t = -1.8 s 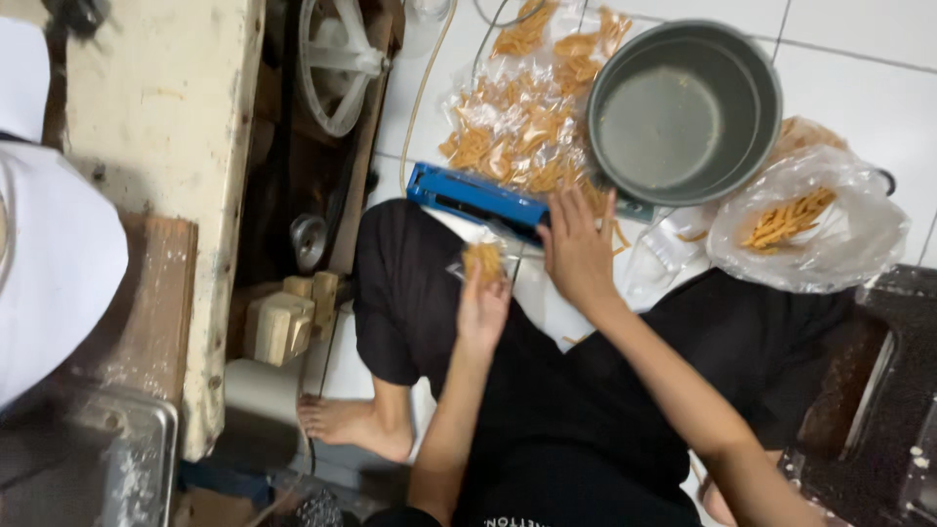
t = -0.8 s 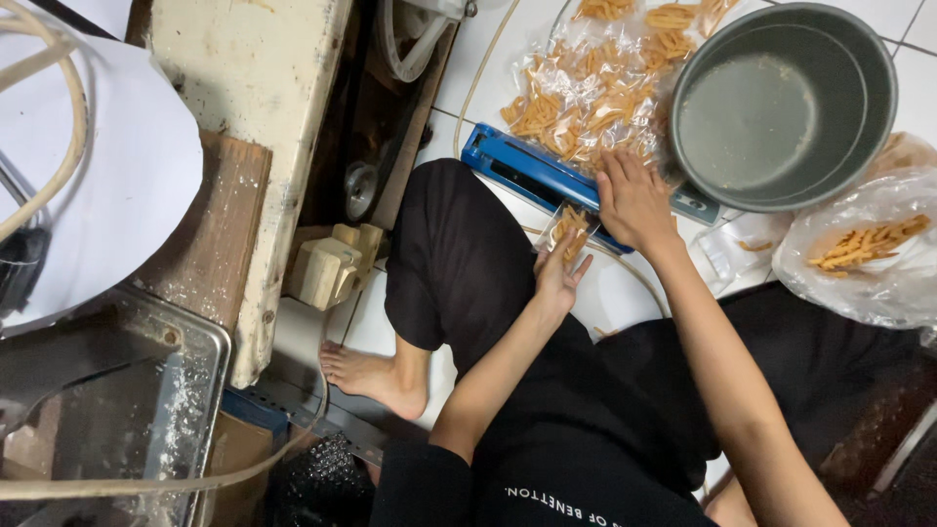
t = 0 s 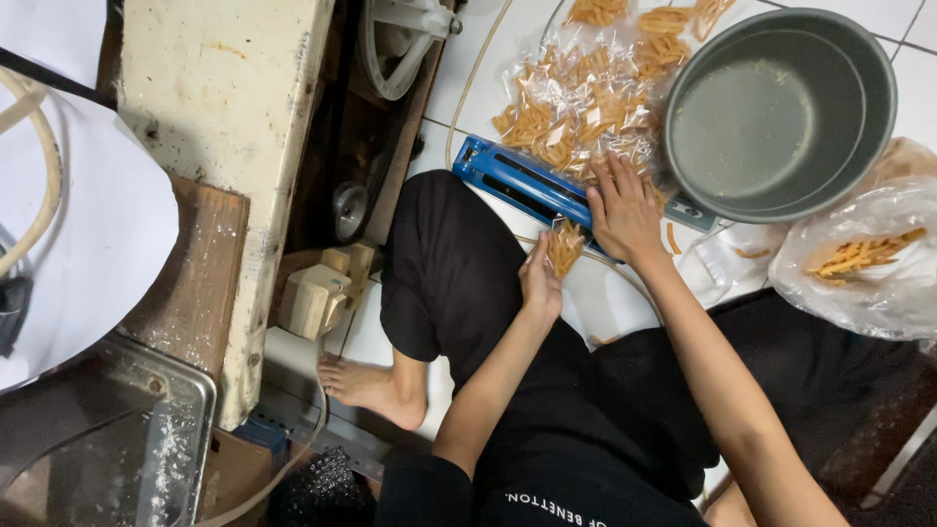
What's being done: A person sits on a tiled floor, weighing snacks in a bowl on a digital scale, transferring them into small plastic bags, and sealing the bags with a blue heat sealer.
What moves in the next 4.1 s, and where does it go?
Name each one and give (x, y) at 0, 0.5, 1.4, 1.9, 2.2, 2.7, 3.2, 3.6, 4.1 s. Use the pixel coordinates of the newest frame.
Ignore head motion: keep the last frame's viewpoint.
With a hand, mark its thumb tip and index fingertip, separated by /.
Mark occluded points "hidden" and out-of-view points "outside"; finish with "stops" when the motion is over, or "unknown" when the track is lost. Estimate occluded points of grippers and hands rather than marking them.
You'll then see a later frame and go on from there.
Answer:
small clear snack bag: (565, 246) (561, 249) (547, 111) hidden hidden hidden hidden hidden hidden
handful of orange snack sticks: hidden hidden hidden hidden hidden (860, 241) (898, 251) (905, 275) (880, 218)
left hand: (545, 231)/(549, 230) (546, 237)/(547, 233) (552, 104)/(536, 76) (533, 253)/(532, 250) (541, 254)/(541, 251) (545, 252)/(546, 247) (552, 252)/(553, 252) stops
right hand: (589, 191)/(592, 165) (582, 194)/(587, 174) (860, 297)/(862, 280) (829, 226)/(845, 225) (828, 228)/(844, 230) (835, 239)/(850, 235) (876, 246)/(908, 238) (886, 260)/(892, 262) (856, 219)/(865, 221)

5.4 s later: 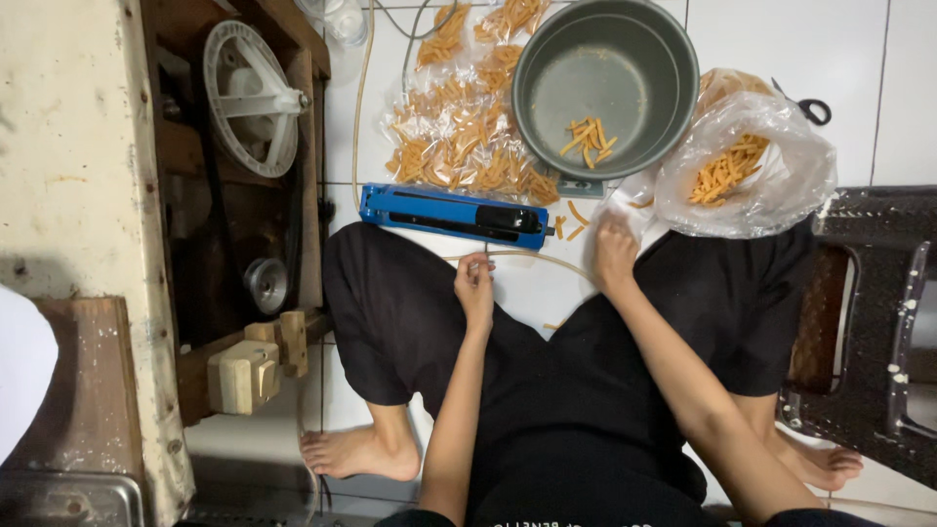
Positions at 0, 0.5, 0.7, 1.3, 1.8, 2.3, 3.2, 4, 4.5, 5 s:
small clear snack bag: (615, 222) (610, 270) (618, 271) (574, 249) (577, 236) (583, 234) (574, 213) (579, 215) (592, 226) (601, 233)
left hand: (483, 260)/(484, 255) (582, 276)/(592, 260) (583, 271)/(584, 260) (589, 265)/(581, 259) (580, 259)/(587, 244) (585, 258)/(581, 253) (569, 243)/(591, 226) (588, 224)/(589, 202) (593, 235)/(590, 207) (602, 241)/(612, 216)
right hand: (609, 230)/(609, 221) (640, 261)/(643, 249) (655, 256)/(659, 245) (573, 274)/(593, 242) (595, 255)/(594, 238) (609, 243)/(604, 236) (612, 194)/(601, 173) (626, 126)/(637, 117) (620, 227)/(627, 225) (623, 225)/(627, 215)

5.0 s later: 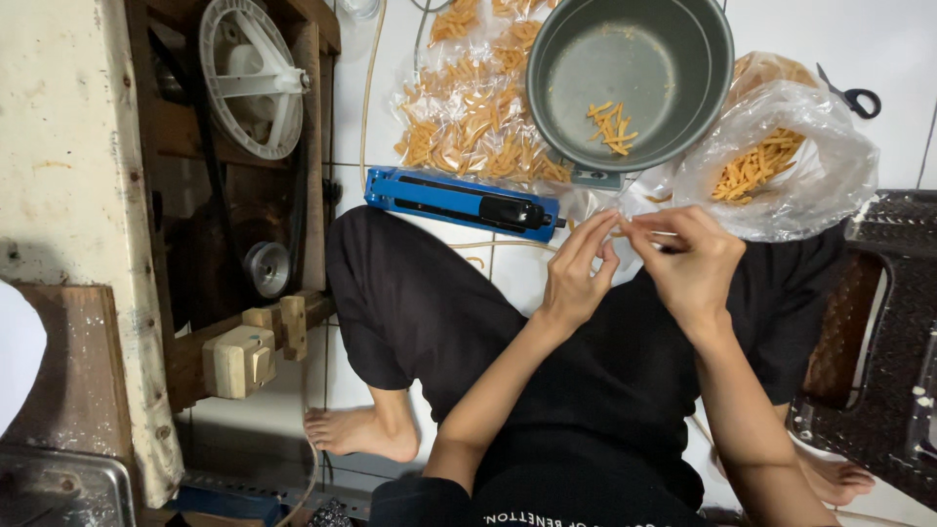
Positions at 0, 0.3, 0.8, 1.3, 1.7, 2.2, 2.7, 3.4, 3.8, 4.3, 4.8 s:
small clear snack bag: (608, 233) (604, 231) (595, 230) (588, 222) (583, 220) (584, 213) (590, 219) (576, 212) (574, 214) (583, 221) (579, 210)
left hand: (608, 240)/(619, 216) (607, 242)/(609, 211) (611, 247)/(606, 207) (600, 243)/(593, 207) (597, 241)/(593, 207) (596, 234)/(590, 196) (599, 235)/(594, 199) (574, 224)/(573, 218) (578, 220)/(575, 216) (591, 223)/(590, 219) (588, 221)/(583, 218)
right hand: (631, 226)/(636, 216) (635, 225)/(648, 210) (617, 240)/(613, 229) (632, 128)/(608, 95) (608, 110)/(598, 103) (628, 134)/(644, 105) (601, 218)/(617, 194) (590, 222)/(597, 204) (592, 225)/(591, 209) (604, 221)/(603, 215) (639, 153)/(639, 143)

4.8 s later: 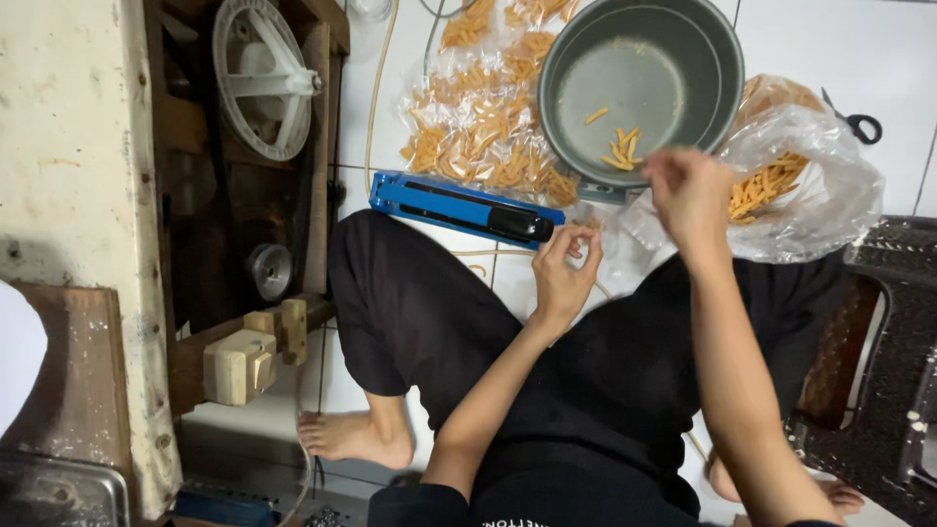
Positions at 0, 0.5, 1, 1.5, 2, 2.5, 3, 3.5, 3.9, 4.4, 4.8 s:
handful of orange snack sticks: (622, 149) (618, 150) (634, 132) (622, 215) (604, 223) hidden hidden hidden hidden hidden hidden
left hand: (595, 238)/(591, 235) (594, 240)/(608, 235) (597, 233)/(603, 219) (599, 240)/(597, 215) (601, 241)/(595, 216) (599, 242)/(593, 217) (599, 239)/(592, 213) (589, 234)/(583, 212) (597, 235)/(590, 211) stops
right hand: (648, 172)/(648, 162) (621, 142)/(623, 134) (633, 131)/(644, 102) (613, 226)/(620, 201) (603, 234)/(605, 212) (611, 229)/(612, 215) (605, 234)/(594, 224) (603, 151)/(587, 129) (605, 140)/(598, 122) (617, 135)/(610, 112) (634, 147)/(647, 119)

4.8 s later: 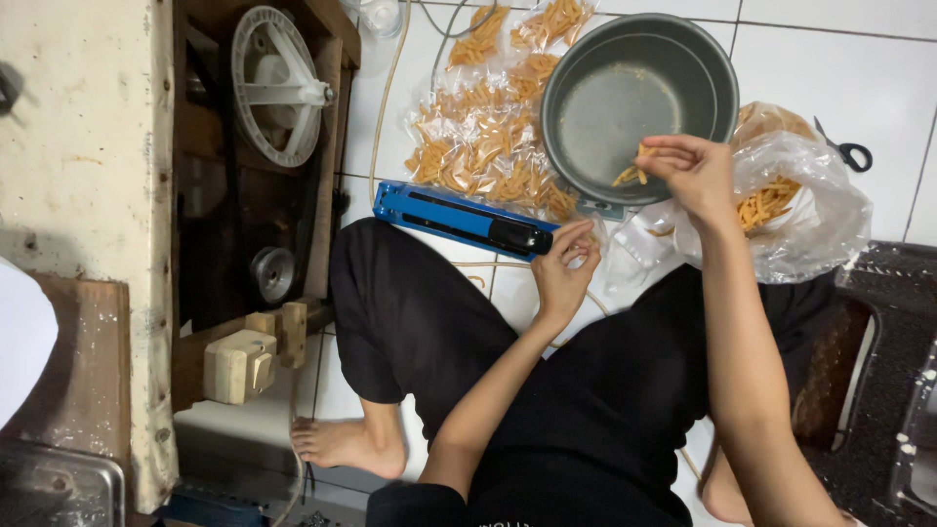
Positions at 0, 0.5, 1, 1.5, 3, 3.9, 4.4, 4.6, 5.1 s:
small clear snack bag: (589, 239) (595, 238) (597, 243) (600, 249) (594, 248) (629, 280) (619, 302) (620, 305) (612, 320)
left hand: (597, 247)/(591, 224) (604, 248)/(597, 222) (608, 254)/(600, 227) (611, 260)/(605, 233) (601, 260)/(595, 234) (635, 331)/(625, 242) (624, 324)/(635, 283) (619, 311)/(638, 285) (596, 297)/(625, 301)
right hand: (633, 166)/(646, 139) (613, 231)/(628, 205) (632, 225)/(661, 196) (619, 239)/(636, 223) (623, 171)/(618, 151) (653, 295)/(645, 290) (639, 340)/(622, 290) (649, 331)/(641, 287) (667, 327)/(656, 323)

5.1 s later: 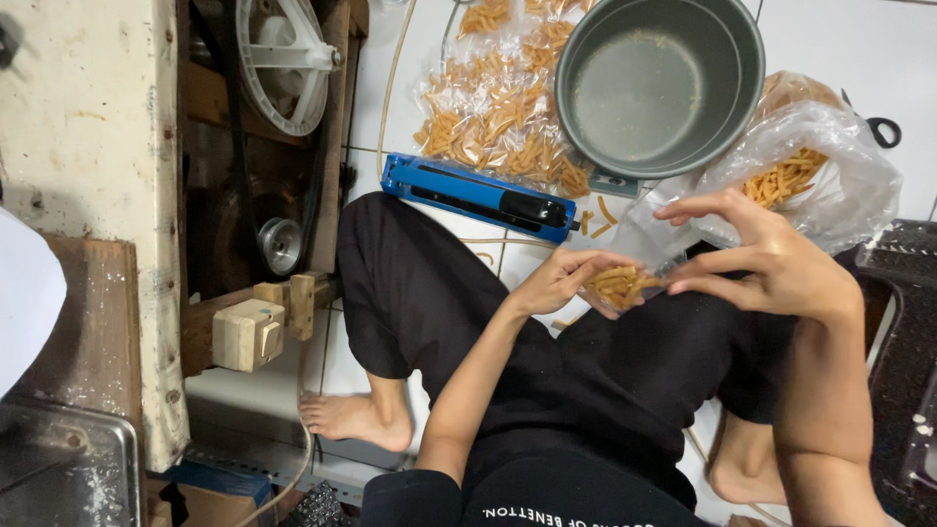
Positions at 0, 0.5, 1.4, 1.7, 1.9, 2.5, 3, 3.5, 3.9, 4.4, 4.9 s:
small clear snack bag: (622, 285) (621, 293) (512, 155) (503, 127) (503, 128) (503, 159) (513, 157) stops
left hand: (607, 263)/(636, 267) (606, 272)/(635, 275) (510, 136)/(518, 124) (500, 125)/(503, 103) (505, 124)/(509, 102) (518, 173)/(531, 149) (524, 158)/(532, 111) (533, 162)/(535, 118) (536, 155)/(539, 125) (535, 156)/(538, 118) (530, 172)/(538, 134)
right hand: (680, 290)/(669, 286) (683, 276)/(693, 253) (537, 174)/(516, 192) (535, 164)/(531, 166) (556, 165)/(554, 166) (507, 166)/(509, 150) (532, 153)/(548, 153) (525, 150)/(541, 171) stops

